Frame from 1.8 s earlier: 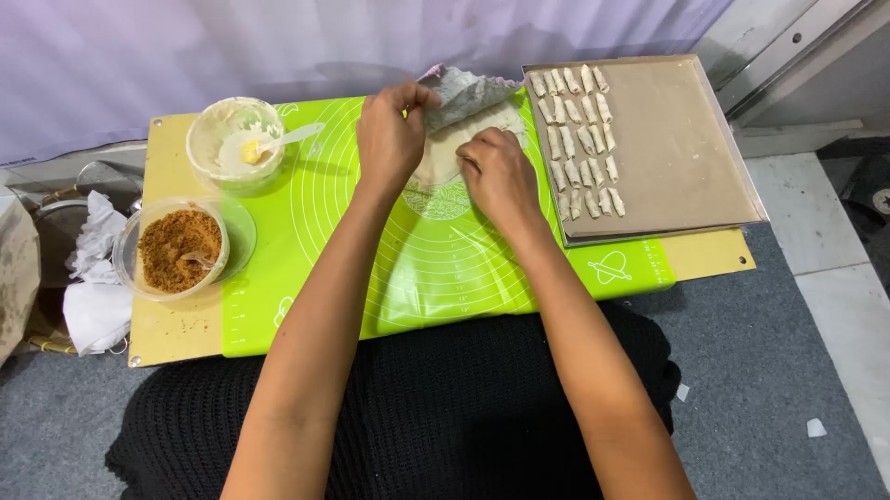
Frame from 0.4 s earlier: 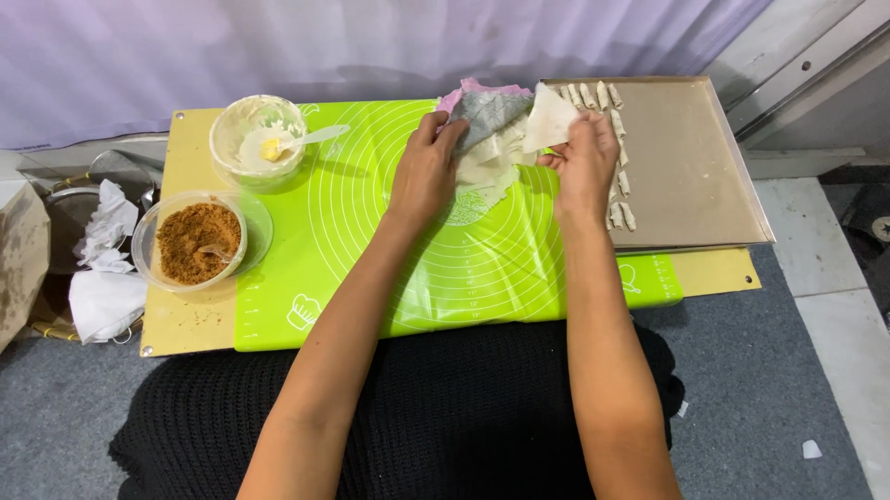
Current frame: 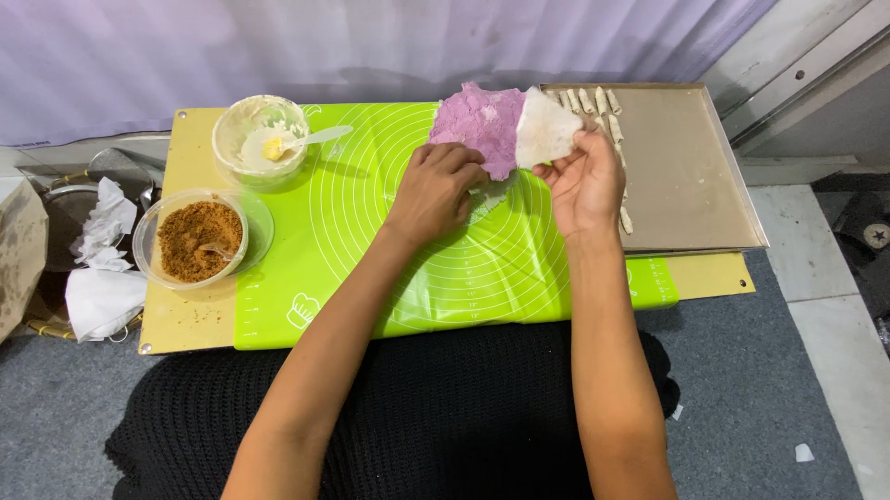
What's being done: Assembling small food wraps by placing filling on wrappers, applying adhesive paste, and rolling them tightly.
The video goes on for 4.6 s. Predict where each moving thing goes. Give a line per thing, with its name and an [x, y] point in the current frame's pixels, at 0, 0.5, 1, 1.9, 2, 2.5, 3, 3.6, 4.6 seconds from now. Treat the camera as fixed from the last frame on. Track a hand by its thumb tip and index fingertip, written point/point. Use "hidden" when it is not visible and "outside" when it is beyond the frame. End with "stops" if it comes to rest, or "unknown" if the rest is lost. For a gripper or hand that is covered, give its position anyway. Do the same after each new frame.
thin triangular pastry wrapper: [544, 129] [413, 215] [381, 229] [374, 251] [377, 251] [378, 253] [383, 255] stops
left hand: [468, 188]/[480, 182] [410, 215]/[409, 194] [367, 232]/[368, 225] [351, 274]/[357, 262] [361, 274]/[368, 265] [362, 271]/[368, 267] [373, 262]/[374, 250] stops
right hand: [582, 135]/[574, 130] [427, 236]/[420, 219] [403, 221]/[412, 211] [385, 220]/[376, 210] [384, 229]/[373, 224] [383, 217]/[378, 215] [378, 221]/[377, 220] [377, 234]/[378, 232] [383, 236]/[377, 232]

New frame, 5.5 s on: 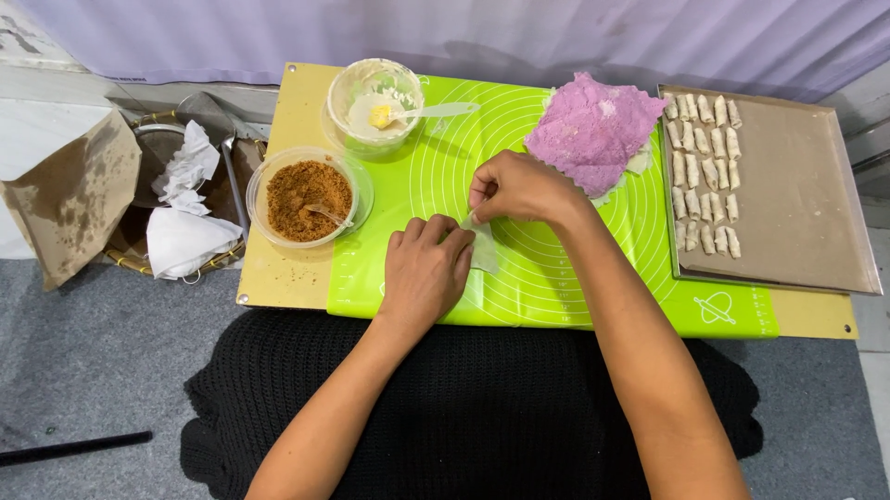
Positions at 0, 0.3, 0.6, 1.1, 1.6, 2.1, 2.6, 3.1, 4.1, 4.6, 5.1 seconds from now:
small clear plastic spoon: [325, 212] [325, 212] [325, 212] [325, 212] [325, 212] [325, 212] [325, 212] [325, 212] [329, 179] [328, 191] [328, 181]
left hand: [466, 249]/[469, 241] [466, 250]/[467, 242] [465, 250]/[469, 236] [466, 249]/[470, 233] [458, 250]/[469, 233] [458, 260]/[464, 255] [458, 262]/[463, 255] [447, 273]/[446, 259] [452, 277]/[447, 273] [450, 274]/[445, 270] [445, 278]/[443, 269]
right hand: [482, 221]/[477, 216] [475, 210]/[470, 205] [477, 206]/[471, 199] [493, 208]/[483, 208] [490, 211]/[482, 202] [483, 223]/[482, 211] [484, 215]/[475, 208] [350, 237]/[356, 213] [339, 175]/[356, 179] [344, 194]/[365, 202] [351, 176]/[369, 185]

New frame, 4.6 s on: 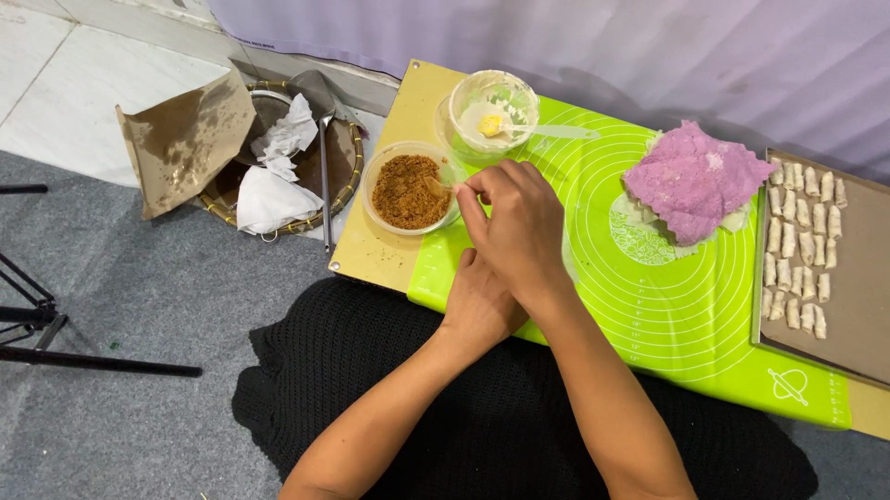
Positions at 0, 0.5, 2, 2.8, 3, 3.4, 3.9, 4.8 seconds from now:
small clear plastic spoon: [448, 182] [448, 173] [452, 172] [446, 176] [447, 179] [478, 169] [584, 231] [587, 256]
left hand: [521, 286]/[518, 280] [517, 287]/[517, 279] [529, 277]/[528, 270] [518, 288]/[515, 282] [521, 286]/[520, 278] [532, 278]/[533, 270] [534, 278]/[538, 263] [535, 274]/[537, 263]
right hand: [458, 188]/[476, 199] [467, 173]/[481, 184] [485, 160]/[487, 178] [458, 172]/[471, 186] [474, 166]/[480, 186] [501, 162]/[497, 179] [623, 227]/[617, 243] [617, 254]/[614, 268]

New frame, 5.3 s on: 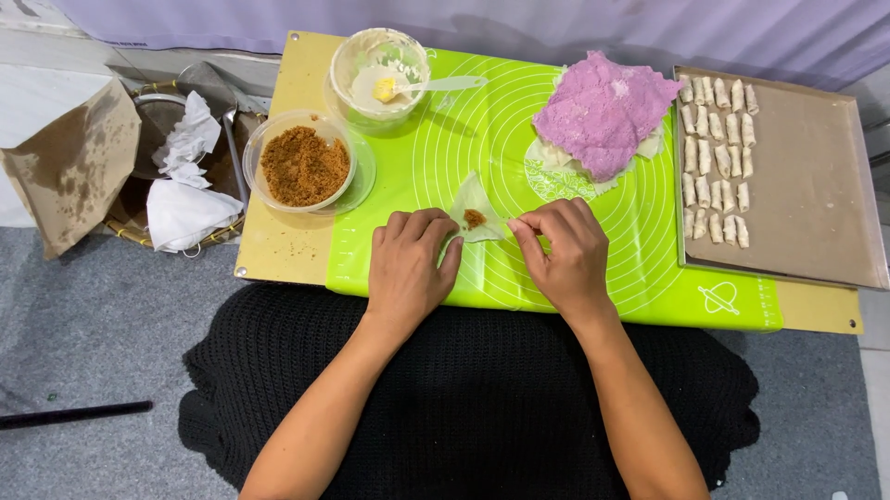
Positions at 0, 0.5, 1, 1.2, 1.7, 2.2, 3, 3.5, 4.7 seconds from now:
left hand: [456, 240]/[453, 230] [458, 241]/[453, 231] [457, 243]/[449, 227] [442, 239]/[439, 219] [443, 239]/[434, 214] [443, 240]/[435, 215] [443, 241]/[437, 216] [442, 241]/[436, 216] [443, 240]/[444, 221]

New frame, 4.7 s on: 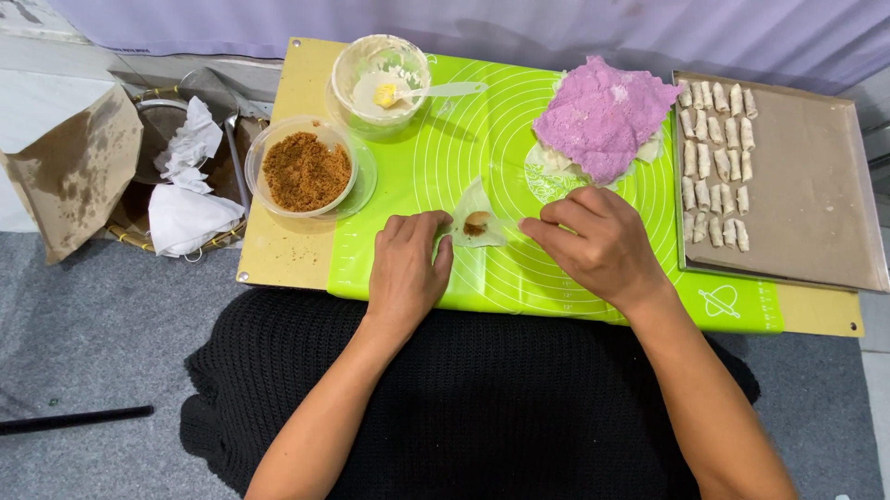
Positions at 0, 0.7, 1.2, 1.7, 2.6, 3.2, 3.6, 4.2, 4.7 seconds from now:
small clear plastic spoon: [498, 221] [507, 211] [500, 213] [486, 217] [495, 211] [485, 220] [484, 214] [478, 211] [476, 209]
left hand: [444, 241]/[446, 223] [446, 238]/[452, 229] [447, 238]/[451, 228] [447, 238]/[451, 228] [447, 238]/[451, 228] [448, 238]/[451, 228] [446, 239]/[453, 219] [444, 241]/[444, 201] [446, 241]/[443, 200]
right hand: [526, 222]/[536, 228] [534, 201]/[540, 209] [519, 200]/[531, 211] [498, 201]/[512, 214] [513, 201]/[522, 203] [506, 206]/[511, 213] [505, 197]/[509, 207] [492, 187]/[500, 201] [495, 186]/[502, 202]

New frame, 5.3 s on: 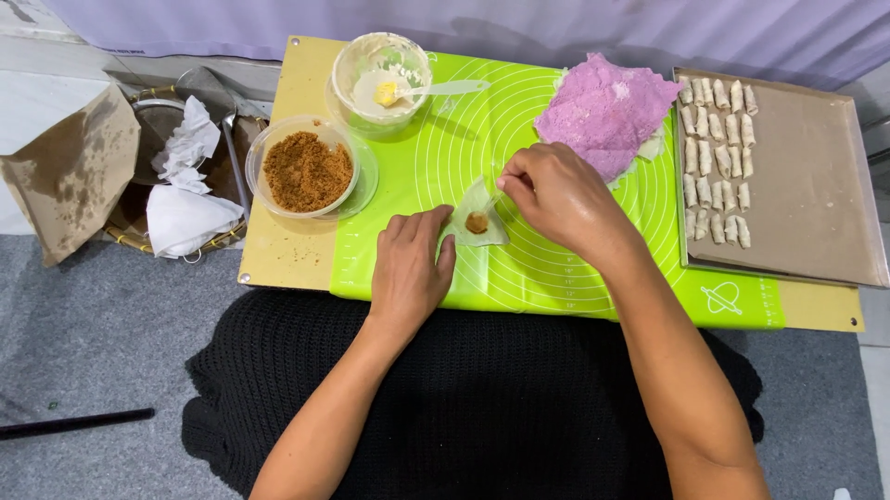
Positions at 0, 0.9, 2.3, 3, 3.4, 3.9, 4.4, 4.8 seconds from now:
small clear plastic spoon: [488, 207] [492, 216] [483, 215] [491, 213] [418, 167] [337, 175] stops
white plastic paste spoon: [434, 89] [434, 89] [434, 89] [434, 89] [434, 89] [434, 89] [434, 89] [414, 72]
left hand: [448, 240]/[449, 208] [447, 239]/[452, 231] [448, 238]/[452, 230] [449, 239]/[451, 228] [448, 238]/[451, 228] [449, 254]/[448, 245] [449, 239]/[451, 228] [448, 240]/[452, 226]
right hand: [511, 187]/[512, 199] [506, 199]/[499, 198] [500, 213]/[511, 221] [513, 211]/[515, 220] [455, 167]/[447, 166] [342, 177]/[355, 189] [446, 110]/[478, 85] [424, 62]/[428, 37]

